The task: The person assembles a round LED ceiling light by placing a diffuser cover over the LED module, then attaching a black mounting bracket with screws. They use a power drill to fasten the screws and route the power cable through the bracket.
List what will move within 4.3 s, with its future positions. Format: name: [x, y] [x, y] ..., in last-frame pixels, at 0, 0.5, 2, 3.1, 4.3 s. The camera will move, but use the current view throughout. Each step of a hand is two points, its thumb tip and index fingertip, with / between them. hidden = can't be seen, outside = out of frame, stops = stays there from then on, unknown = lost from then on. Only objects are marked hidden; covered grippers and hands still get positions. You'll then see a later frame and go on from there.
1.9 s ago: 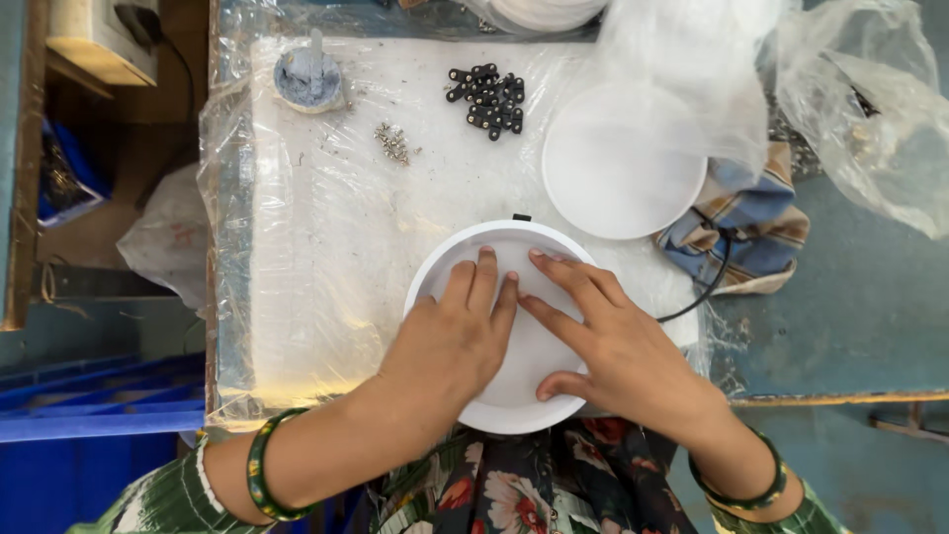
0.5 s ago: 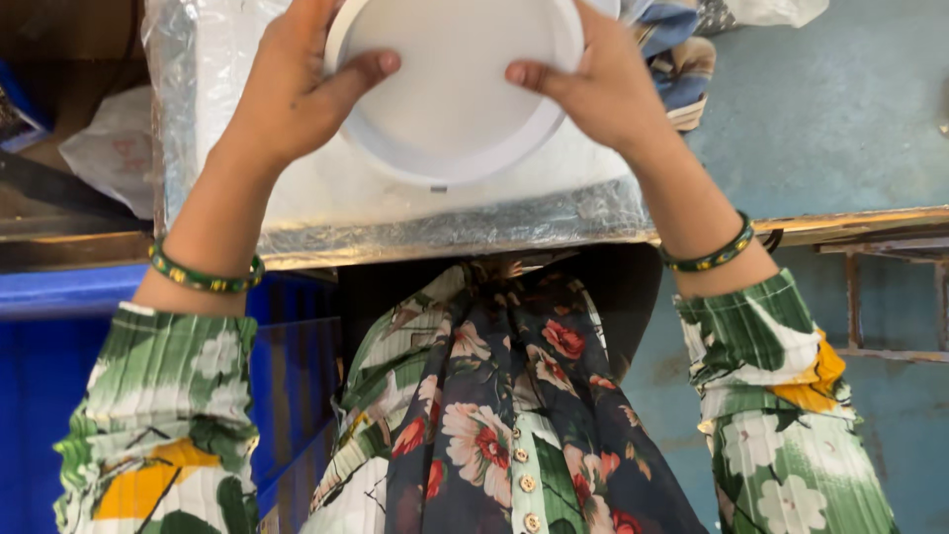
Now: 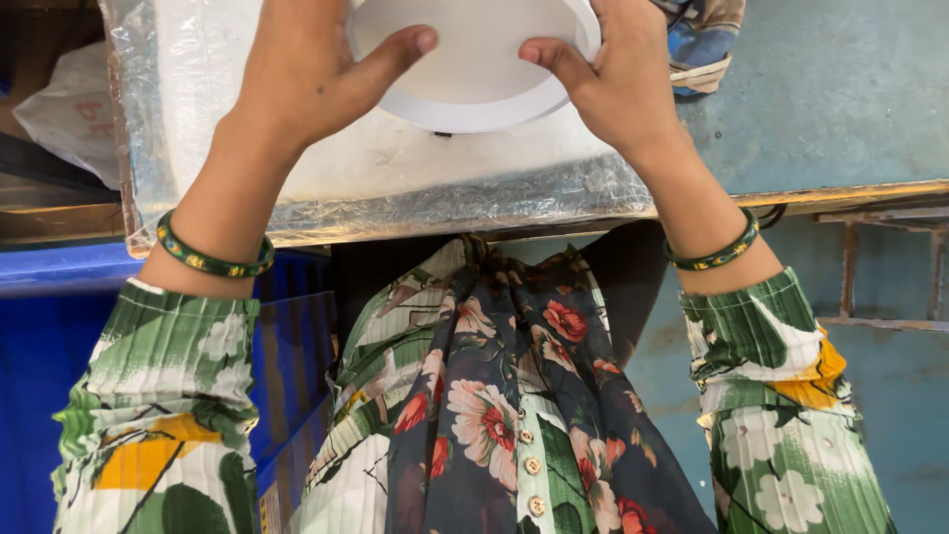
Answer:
round white LED light housing with black clips and cable: [472, 30] [489, 31] [487, 126] [500, 142] [486, 142]
round white diffuser cover: [472, 30] [489, 67] hidden hidden hidden
right hand: [525, 51]/outside [516, 62]/outside [529, 119]/[525, 91] [538, 82]/[535, 109] [523, 107]/[518, 123]

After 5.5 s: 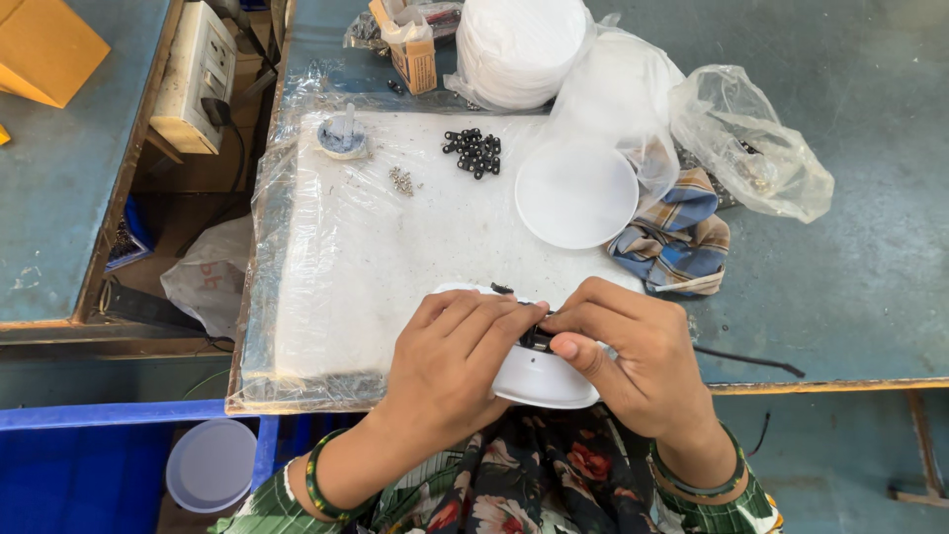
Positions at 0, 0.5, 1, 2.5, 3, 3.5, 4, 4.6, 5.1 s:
round white LED light housing with black clips and cable: [526, 352] [527, 352] [530, 353] [478, 358] [477, 366] [475, 364] [471, 364] [520, 271] [507, 221]
round white diffuser cover: hidden hidden hidden hidden hidden hidden hidden [513, 299] [494, 249]
left hand: [526, 377]/[538, 302] [515, 373]/[543, 308] [514, 364]/[545, 307] [484, 360]/[483, 314] [493, 373]/[492, 325] [497, 372]/[487, 323] [492, 367]/[484, 321] [530, 252]/[525, 196] [515, 186]/[491, 146]
right hand: [555, 338]/[554, 327] [561, 341]/[560, 329] [570, 339]/[565, 326] [479, 344]/[497, 335] [486, 358]/[509, 335] [488, 351]/[510, 335] [482, 356]/[507, 333] [586, 253]/[584, 217] [498, 325]/[549, 246]

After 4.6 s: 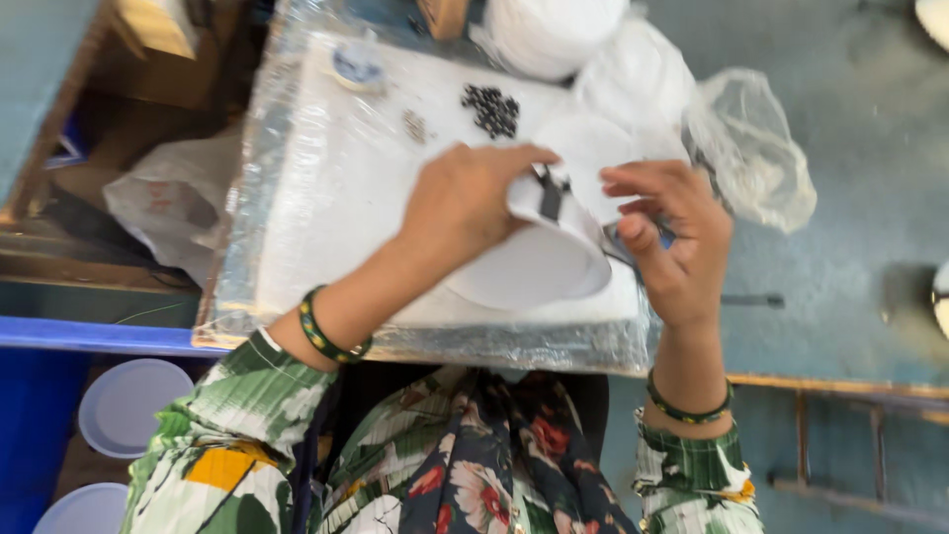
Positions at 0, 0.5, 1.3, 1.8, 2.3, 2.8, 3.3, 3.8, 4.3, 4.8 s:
round white LED light housing with black clips and cable: [531, 237] [521, 186] [495, 167] [495, 163] [491, 153] [531, 216] [540, 235] [546, 235] [568, 244] [575, 249]
round white diffuser cover: [519, 264] [503, 212] [488, 166] [479, 180] [476, 228] [513, 304] [534, 309] [532, 301] [530, 331] [556, 308]
left hand: [543, 220]/[549, 162] [534, 153]/[515, 107] [510, 149]/[482, 113] unknown
right hand: [622, 223]/[615, 190] [493, 290]/[562, 216] [486, 220]/[551, 122] [490, 203]/[547, 144] [532, 229]/[538, 199] [572, 316]/[580, 297] [594, 313]/[604, 295] [586, 315]/[601, 288] [591, 341]/[596, 336] [624, 320]/[631, 314]

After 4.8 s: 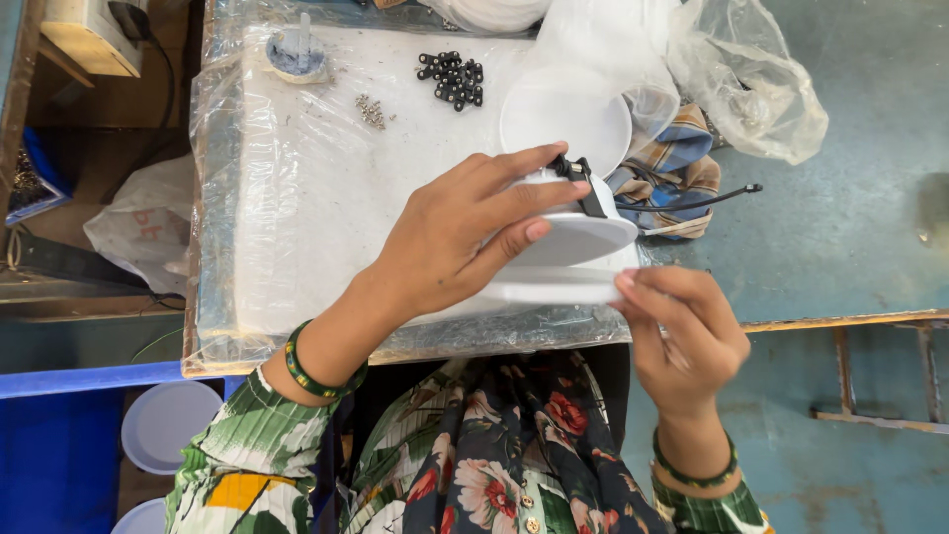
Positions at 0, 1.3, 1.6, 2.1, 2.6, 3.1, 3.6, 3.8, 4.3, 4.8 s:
round white LED light housing with black clips and cable: [549, 225] [535, 208] [532, 209] [532, 208] [531, 208] [521, 205] [512, 199] [493, 203] [498, 209] [542, 286]
round white diffuser cover: [546, 286] [534, 229] [531, 223] [528, 219] [529, 214] [520, 216] [512, 201] [489, 210] [489, 222] hidden
left hand: [547, 223]/[578, 186] [528, 237]/[545, 175] [524, 230]/[542, 167] [494, 225]/[507, 157] [492, 222]/[503, 152] [489, 223]/[494, 160] [512, 192]/[490, 106] [507, 168]/[514, 117] [479, 185]/[501, 129] [520, 308]/[532, 205]
right hand: [621, 289]/[626, 283] [573, 226]/[590, 210] [573, 219]/[593, 202] [566, 206]/[586, 190] [553, 223]/[585, 163] [547, 217]/[574, 173] [536, 200]/[559, 158] [519, 205]/[544, 158] [521, 226]/[550, 157] [509, 328]/[546, 232]

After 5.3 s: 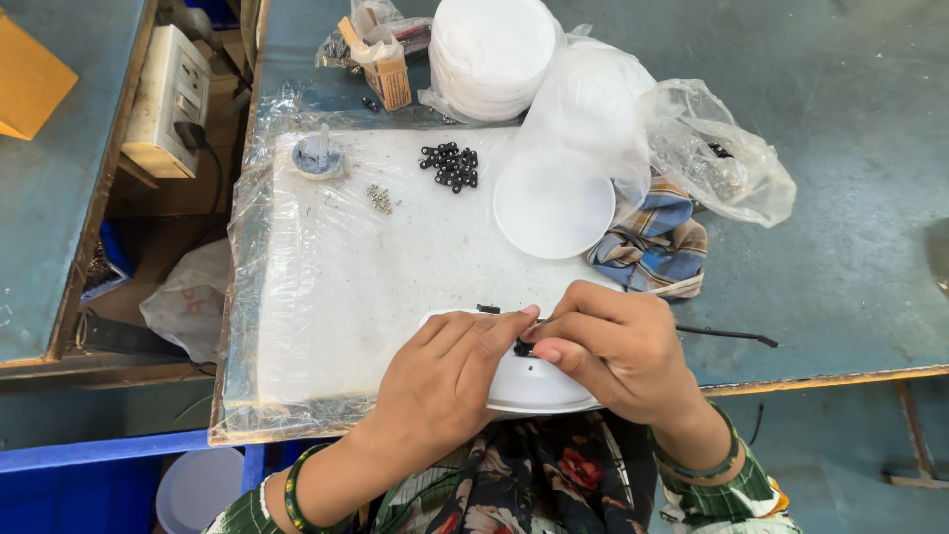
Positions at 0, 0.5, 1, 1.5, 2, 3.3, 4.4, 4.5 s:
round white LED light housing with black clips and cable: [522, 365] [525, 372] [498, 382] [472, 391] [470, 395] [491, 375] [500, 293] [501, 294]
left hand: [493, 370]/[524, 306] [516, 384]/[529, 317] [503, 396]/[499, 341] [470, 400]/[467, 341] [475, 404]/[473, 346] [490, 378]/[499, 315] [458, 308]/[466, 232] [464, 309]/[470, 233]
right hand: [540, 345]/[540, 335] [543, 369]/[545, 347] [499, 393]/[512, 365] [457, 384]/[478, 369] [461, 387]/[483, 369] [504, 374]/[515, 336] [531, 294]/[538, 256] [531, 295]/[539, 260]

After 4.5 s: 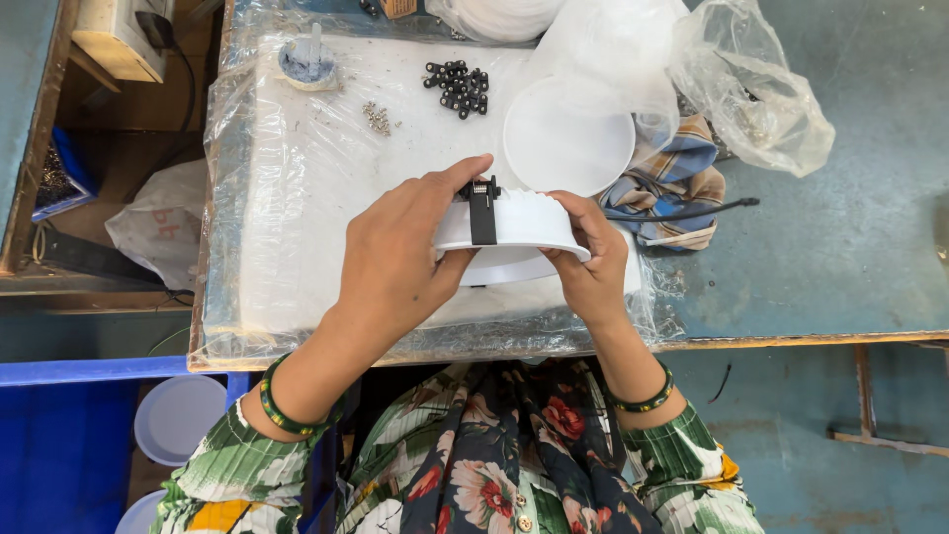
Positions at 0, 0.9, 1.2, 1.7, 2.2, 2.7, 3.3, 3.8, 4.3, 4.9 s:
round white LED light housing with black clips and cable: [507, 231] [523, 236] [523, 235] [523, 236] [514, 233] [513, 233] [535, 296] [536, 299] [519, 320] [507, 319]
left hand: [469, 244]/[484, 155] [510, 261]/[500, 165] [501, 254]/[506, 160] [492, 260]/[505, 167] [469, 245]/[497, 154] [486, 249]/[498, 157] [504, 294]/[545, 226] [496, 296]/[565, 232] [491, 334]/[548, 246] [456, 334]/[511, 239]
right hand: [535, 237]/[547, 199] [546, 243]/[551, 199] [546, 243]/[551, 195] [541, 243]/[545, 197] [508, 255]/[556, 203] [514, 275]/[559, 193] [546, 298]/[569, 251] [556, 259]/[573, 262] [541, 289]/[557, 286] [518, 270]/[520, 265]

